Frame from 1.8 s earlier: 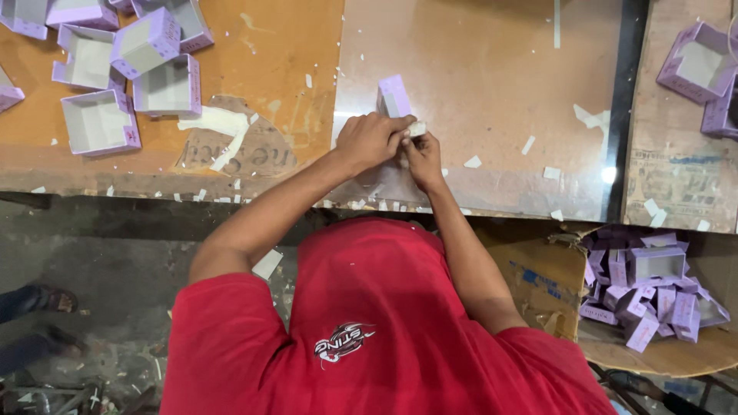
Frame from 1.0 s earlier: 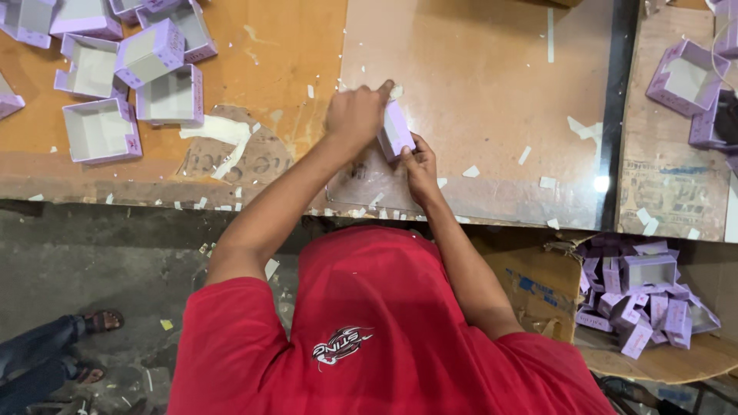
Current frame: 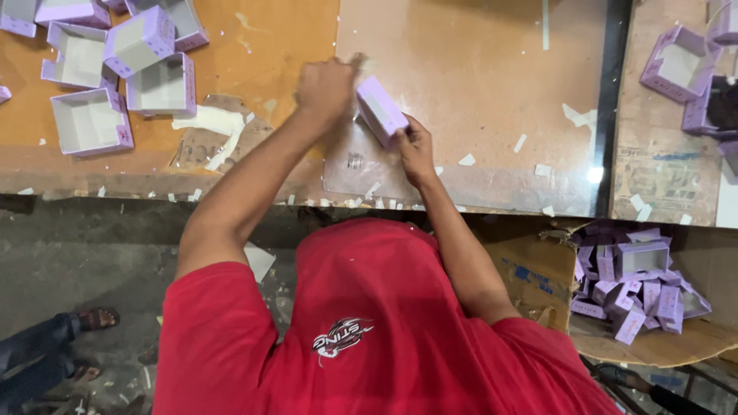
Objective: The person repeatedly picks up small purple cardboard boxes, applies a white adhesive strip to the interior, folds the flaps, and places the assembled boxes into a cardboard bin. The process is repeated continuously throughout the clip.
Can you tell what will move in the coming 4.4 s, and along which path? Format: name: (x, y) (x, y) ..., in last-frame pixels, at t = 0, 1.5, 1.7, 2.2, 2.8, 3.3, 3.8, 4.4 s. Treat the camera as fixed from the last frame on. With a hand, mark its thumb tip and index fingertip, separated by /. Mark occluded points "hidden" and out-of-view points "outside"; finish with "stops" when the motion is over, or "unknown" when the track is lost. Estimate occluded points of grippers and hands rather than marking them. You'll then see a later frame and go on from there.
flat stick with white taped tip: (360, 63) (310, 90) (312, 89) (310, 88) (335, 100) (392, 146) (394, 145) (375, 119)
small purple cardboard box: hidden outside outside (364, 112) (399, 97) (388, 94) (389, 88) (387, 98)
left hand: (346, 76)/(358, 57) (311, 101)/(301, 87) (309, 100)/(299, 84) (313, 101)/(304, 84) (329, 117)/(327, 95) (382, 150)/(388, 147) (382, 155)/(390, 146) (359, 131)/(379, 108)
right hand: (398, 133)/(396, 120) (351, 9)/(344, 6) outside (383, 89)/(400, 60) (430, 101)/(422, 60) (401, 117)/(389, 66) (400, 112)/(390, 62) (398, 116)/(387, 67)

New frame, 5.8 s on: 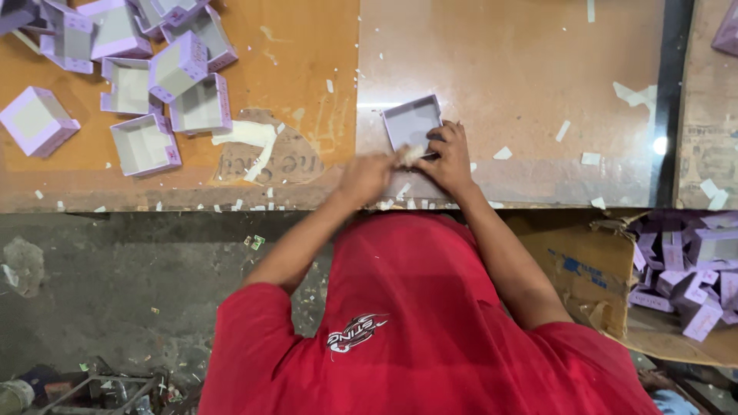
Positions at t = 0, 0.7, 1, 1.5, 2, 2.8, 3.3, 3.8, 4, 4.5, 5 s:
flat stick with white taped tip: (408, 156) (392, 132) (352, 117) (338, 112) (400, 103) (428, 138) (338, 108) (336, 113) (334, 112) (320, 105) (322, 108)
small purple cardboard box: (413, 127) (409, 133) (402, 130) (383, 124) (394, 138) (395, 120) (493, 212) (714, 276) (737, 269) hidden hidden
small purple cardboard box: hidden hidden hidden hidden hidden hidden hidden outside outside outside (349, 37)
left hand: (388, 163)/(407, 139) (374, 149)/(391, 125) (343, 132)/(346, 112) (337, 131)/(330, 110) (391, 129)/(395, 94) (409, 144)/(422, 126) (336, 115)/(333, 101) (334, 125)/(326, 110) (329, 131)/(317, 112) (325, 132)/(309, 113) (322, 131)/(310, 116)
right hand: (410, 166)/(427, 152) (409, 171)/(427, 158) (404, 173)/(422, 149) (388, 152)/(394, 135) (414, 153)/(414, 133) (420, 143)/(416, 133) (528, 218)/(519, 212) (652, 254)/(685, 260) (477, 169)/(479, 150) outside/(334, 9) (390, 18)/(393, 9)

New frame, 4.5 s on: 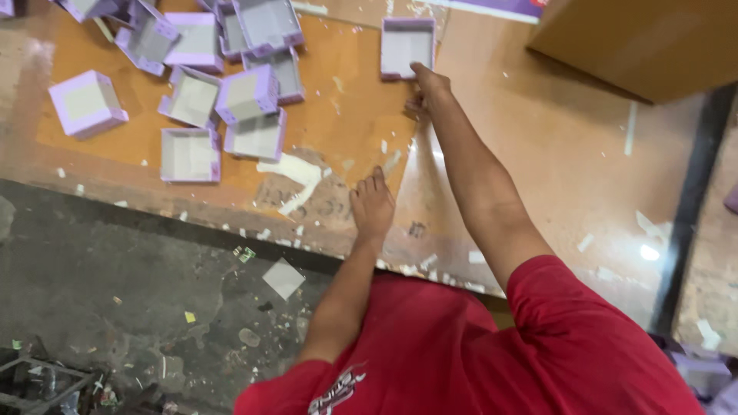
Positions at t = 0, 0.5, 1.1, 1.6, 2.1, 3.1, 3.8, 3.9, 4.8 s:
flat stick with white taped tip: (389, 165) (389, 168) (454, 203) (455, 220) (461, 229) (475, 207) (491, 252) (491, 251) (487, 237)
small purple cardboard box: (407, 48) (439, 117) (509, 211) (512, 215) (512, 221) (513, 227) (507, 223) stops
left hand: (386, 190)/(377, 169) (383, 188)/(376, 171) (428, 213)/(439, 199) (435, 226)/(462, 208) (432, 229)/(463, 219) (456, 215)/(475, 198) (471, 260)/(492, 244) (467, 259)/(487, 243) (465, 239)/(486, 228)
right hand: (414, 66)/(416, 80) (474, 108)/(478, 101) (501, 204)/(518, 175) (503, 209)/(506, 178) (504, 210)/(507, 181) (477, 259)/(501, 228) (474, 245)/(500, 234) stops

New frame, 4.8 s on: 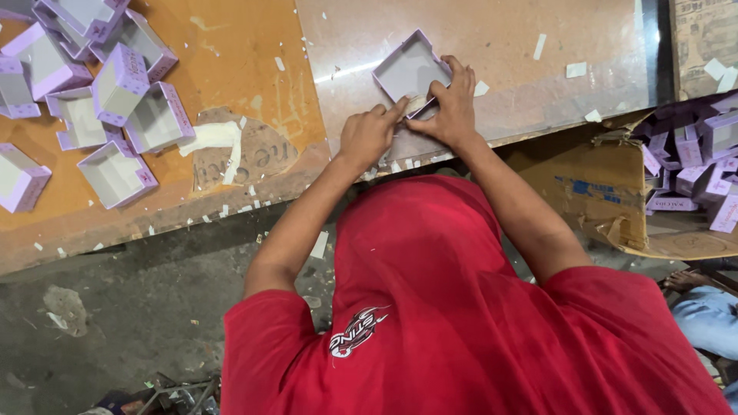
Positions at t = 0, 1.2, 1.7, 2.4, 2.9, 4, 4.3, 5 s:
flat stick with white taped tip: (412, 106) (409, 116) (369, 82) (365, 87) (299, 65) (382, 141) (361, 102) (384, 104)
small purple cardboard box: (412, 74) (410, 82) (413, 79) (412, 82) (585, 185) hidden hidden outside
small purple cardboard box: hidden hidden (246, 14) (246, 14) (303, 25) (398, 68) (369, 63) (324, 79)
left hand: (391, 122)/(405, 97) (394, 135)/(403, 107) (353, 106)/(359, 75) (358, 106)/(357, 84) (310, 75)/(274, 56) (358, 128)/(360, 118) (362, 118)/(345, 87) (377, 119)/(378, 100)
right hand: (406, 122)/(432, 98) (411, 123)/(430, 90) (413, 121)/(430, 93) (413, 120)/(431, 100) (555, 217)/(584, 215) (417, 81)/(413, 9) (425, 68)/(399, 21) (392, 98)/(369, 45)

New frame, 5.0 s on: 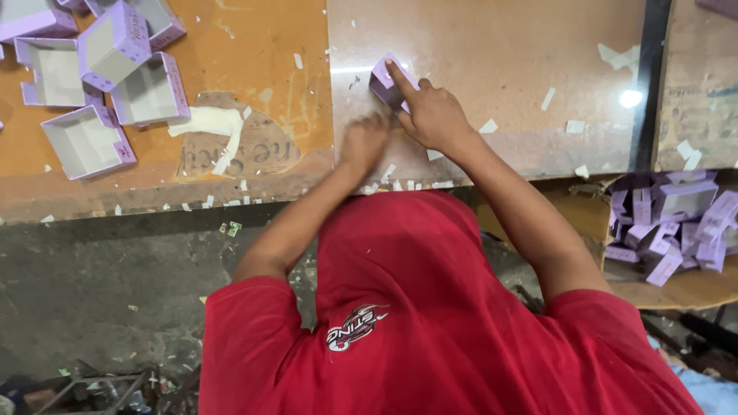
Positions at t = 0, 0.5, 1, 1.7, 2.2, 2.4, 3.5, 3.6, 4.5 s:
flat stick with white taped tip: (386, 116) (371, 103) (380, 103) (411, 130) (386, 68) (386, 65) (393, 110) (381, 82) (350, 72)
small purple cardboard box: (393, 82) (375, 104) (412, 105) (433, 92) (438, 93) (436, 92) (427, 97) (428, 96) (485, 150)
left hand: (376, 129)/(380, 111) (365, 120)/(369, 96) (360, 120)/(372, 99) (387, 145)/(402, 127) (373, 80)/(378, 61) (373, 77)/(380, 57) (380, 118)/(389, 100) (369, 95)/(375, 76) (351, 85)/(340, 72)
right hand: (402, 113)/(393, 58) (403, 112)/(393, 57) (423, 117)/(446, 64) (404, 132)/(423, 118) (398, 129)/(426, 119) (400, 129)/(425, 117) (399, 132)/(423, 116) (400, 130)/(423, 118) (497, 162)/(466, 151)

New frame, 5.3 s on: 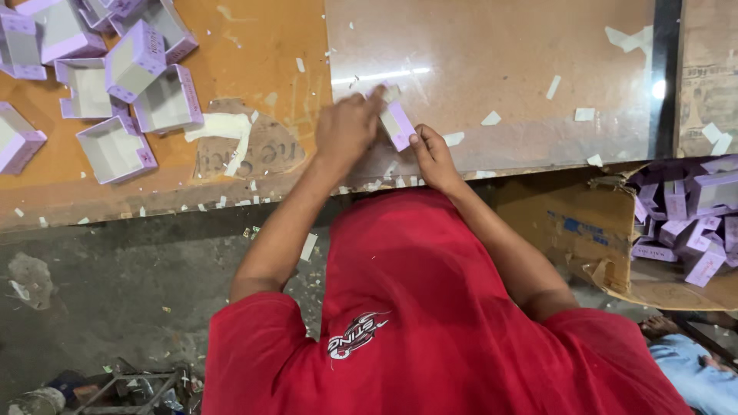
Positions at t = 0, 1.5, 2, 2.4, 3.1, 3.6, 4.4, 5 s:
flat stick with white taped tip: (386, 96) (371, 128) (308, 122) (197, 72) (256, 53) (269, 36) (277, 36) (275, 31)
small purple cardboard box: (395, 121) outside hidden hidden hidden hidden hidden hidden
small purple cardboard box: hidden hidden hidden hidden outside outside outside (382, 14)
left hand: (378, 105)/(383, 85) (369, 131)/(368, 116) (315, 128)/(300, 117) (203, 87)/(184, 76) (250, 62)/(238, 55) (271, 44)/(249, 34) (280, 45)/(259, 34) (291, 34)/(264, 28)
right hand: (410, 133)/(411, 145) (736, 231)/outside (494, 174)/(506, 162) (496, 157)/(502, 137) (378, 113)/(386, 91) outside outside (430, 45)/(432, 6)

